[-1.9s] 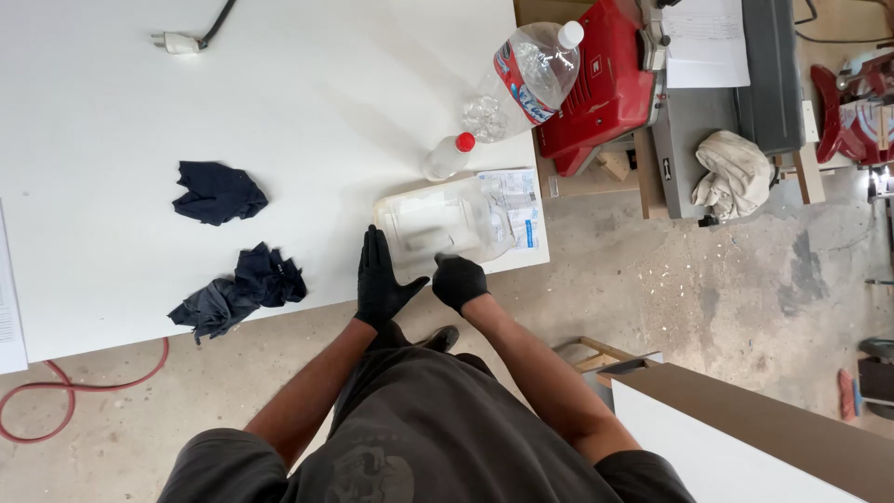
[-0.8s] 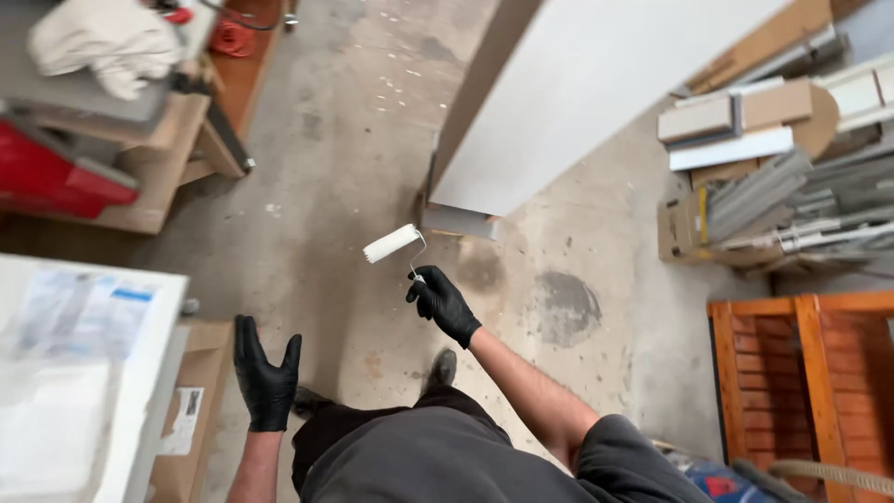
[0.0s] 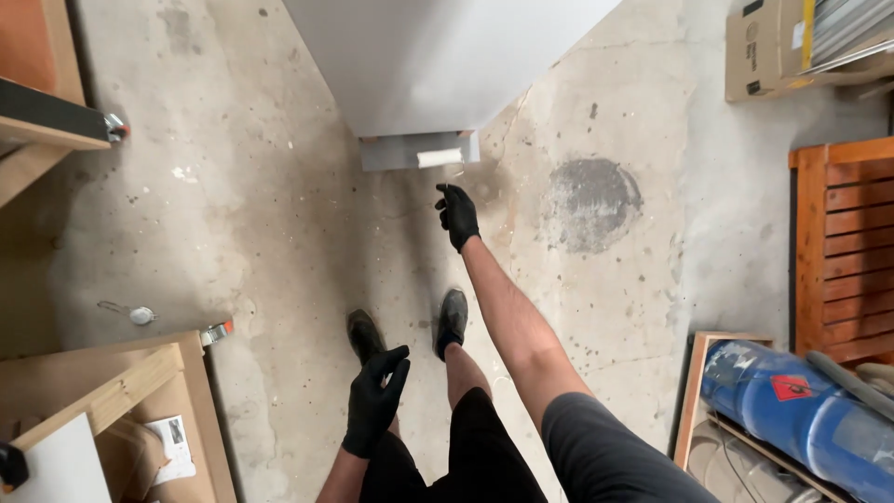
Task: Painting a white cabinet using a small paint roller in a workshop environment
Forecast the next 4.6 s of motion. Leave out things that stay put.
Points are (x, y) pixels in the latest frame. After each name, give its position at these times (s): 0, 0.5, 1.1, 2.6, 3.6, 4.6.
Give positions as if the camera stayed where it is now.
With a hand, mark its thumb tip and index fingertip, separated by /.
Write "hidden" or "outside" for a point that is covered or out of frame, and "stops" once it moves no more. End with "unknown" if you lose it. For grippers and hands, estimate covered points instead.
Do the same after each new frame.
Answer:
small white paint roller: (440, 159) (433, 135) (462, 86) hidden (441, 105) (459, 131)
left hand: (404, 364)/(404, 349) (390, 363)/(394, 345) (402, 391)/(405, 369) (395, 468)/(399, 428) (396, 372)/(398, 351) (414, 342)/(415, 326)
right hand: (447, 188)/(437, 185) (435, 163)/(426, 160) (463, 134)/(449, 126) unknown

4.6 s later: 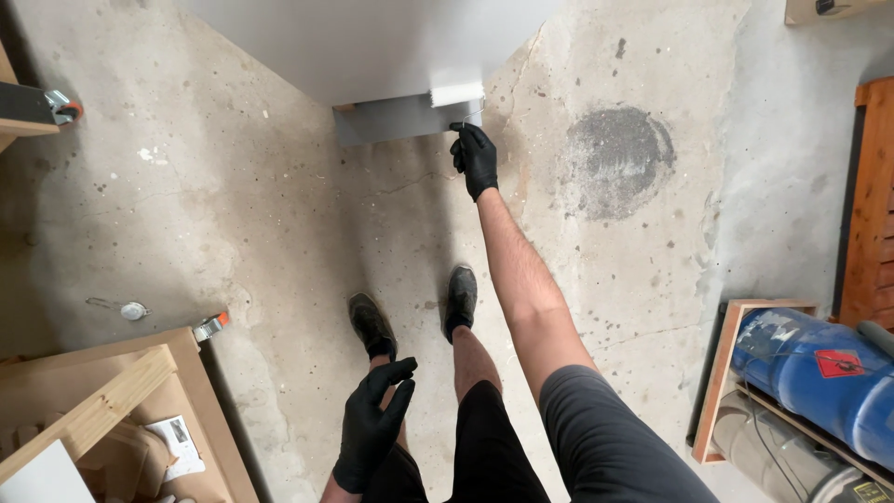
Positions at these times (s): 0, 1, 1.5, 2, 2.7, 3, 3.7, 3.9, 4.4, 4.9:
small white paint roller: (458, 96) hidden hidden hidden (479, 58) (462, 82) (466, 85) (472, 76) outside hidden
left hand: (408, 383)/(410, 359) outside outside outside (380, 320)/(380, 297) (262, 177)/(256, 151) (96, 39)/outside (96, 25)/outside outside outside
right hand: (461, 130)/(452, 126) outside unknown

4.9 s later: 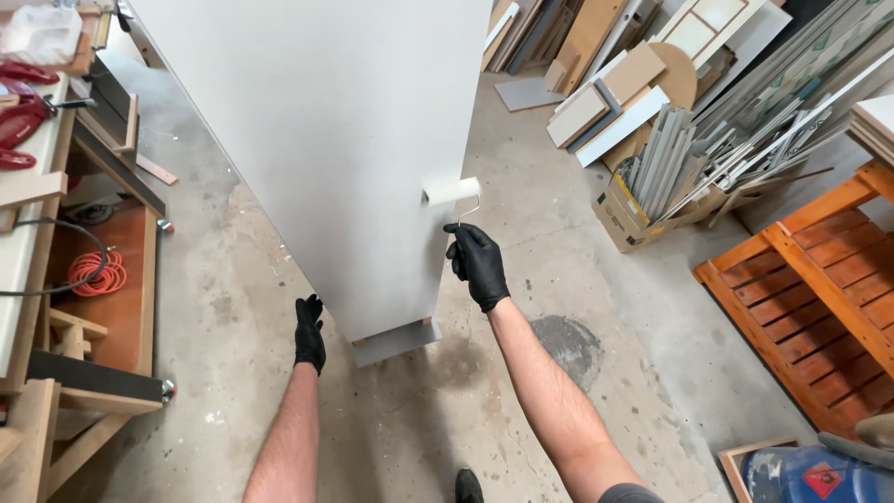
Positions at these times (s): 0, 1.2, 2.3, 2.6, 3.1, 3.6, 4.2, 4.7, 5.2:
small white paint roller: (453, 193) (455, 177) (433, 313) (431, 317) (432, 314) (441, 282) (460, 206) (495, 62) (501, 29)
left hand: (297, 300)/(313, 293) (299, 308)/(311, 299) (311, 307)/(320, 289) (309, 308)/(319, 290) (308, 309)/(316, 292) (304, 302)/(313, 288) (302, 305)/(311, 296) (309, 368)/(316, 349) (309, 384)/(318, 360)
right hand: (459, 230)/(449, 226) (461, 216)/(450, 214) (437, 331)/(431, 332) (436, 335)/(431, 337) (437, 332)/(432, 334) (447, 304)/(441, 304) (466, 238)/(456, 237) (496, 118)/(479, 122) (503, 94)/(486, 96)

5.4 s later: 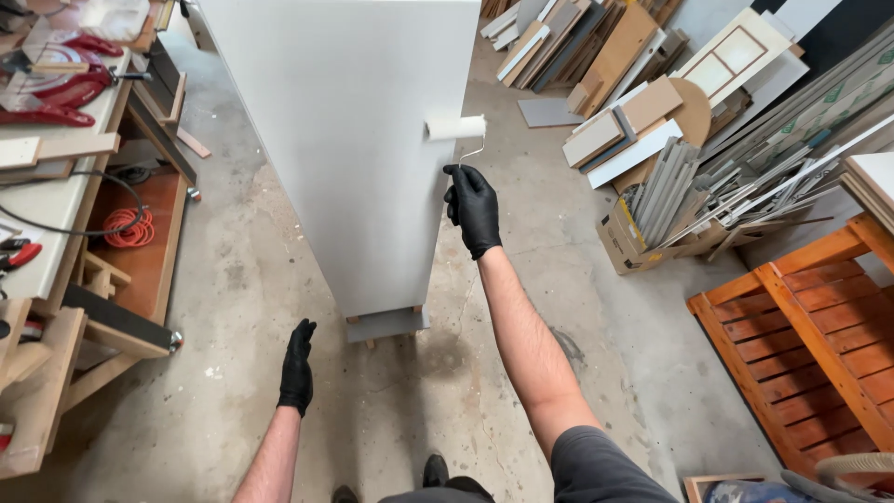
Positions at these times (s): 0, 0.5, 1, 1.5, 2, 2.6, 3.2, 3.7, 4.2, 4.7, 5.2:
small white paint roller: (457, 130) (397, 221) (234, 88) (201, 15) (281, 180) (324, 283) (340, 317) (349, 317) (339, 297) (328, 259) (296, 185)
left hand: (294, 336)/(304, 318) (279, 335)/(286, 316) (238, 263)/(257, 246) (232, 199)/(258, 185) (224, 219)/(250, 209) (259, 252)/(274, 239) (272, 261)/(292, 254) (271, 261)/(290, 254) (255, 263)/(276, 255) (234, 277)/(256, 266) (228, 268)/(253, 256)
right hand: (455, 170)/(447, 169) (405, 265)/(406, 247) (247, 164)/(244, 135) (223, 110)/(211, 72) (280, 233)/(279, 210) (322, 314)/(326, 300) (339, 340)/(342, 331) (346, 338)/(349, 332) (338, 323)/(342, 314) (328, 293)/(333, 278) (304, 236)/(305, 214)

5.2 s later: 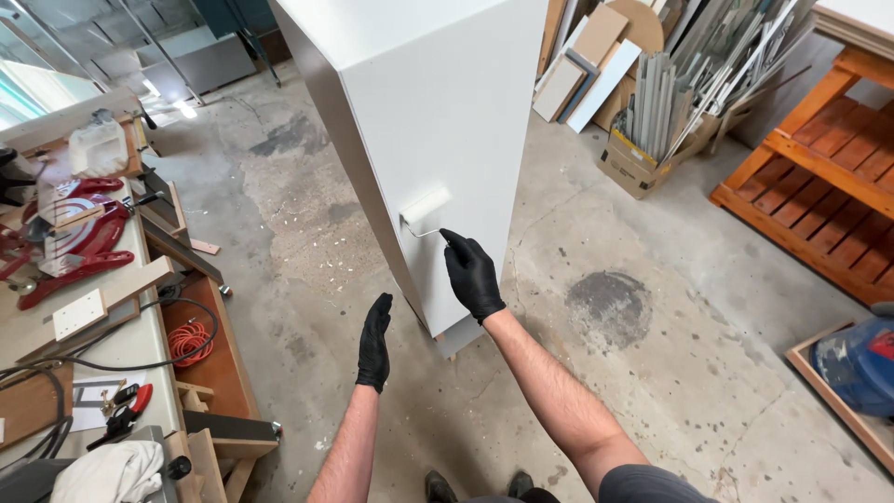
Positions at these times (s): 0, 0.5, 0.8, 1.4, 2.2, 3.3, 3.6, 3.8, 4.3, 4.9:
small white paint roller: (425, 207) (392, 83) (421, 43) (436, 209) (452, 312) (454, 275) (447, 241) (437, 199) (410, 65) (445, 268)
left hand: (373, 315)/(384, 296) (357, 264)/(368, 242) (357, 247)/(371, 224) (369, 254)/(381, 233) (375, 283)/(388, 266) (382, 278)/(391, 263) (375, 277)/(382, 258) (364, 263)/(372, 245) (364, 249)/(373, 229) (352, 271)/(365, 253)
right hand: (449, 250)/(444, 230) (423, 155)/(417, 125) (446, 125)/(444, 92) (453, 253)/(451, 234) (463, 337)/(462, 325) (470, 303)/(466, 291) (467, 275)/(463, 259) (459, 241)/(455, 223) (437, 140)/(433, 110) (463, 298)/(461, 284)

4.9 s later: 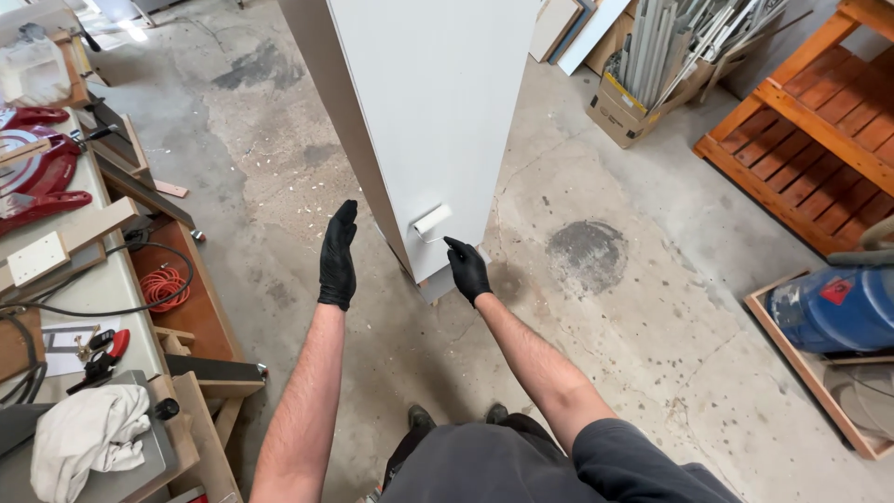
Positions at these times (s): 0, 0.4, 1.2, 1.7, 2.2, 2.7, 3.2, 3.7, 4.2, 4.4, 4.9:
small white paint roller: (432, 219) (500, 239) outside outside outside outside outside outside outside outside outside
left hand: (336, 222)/(349, 202) (328, 339)/(337, 312) outside outside outside outside outside outside outside outside outside
right hand: (450, 251)/(449, 236) (521, 266)/(510, 257) outside outside outside outside outside outside outside outside outside

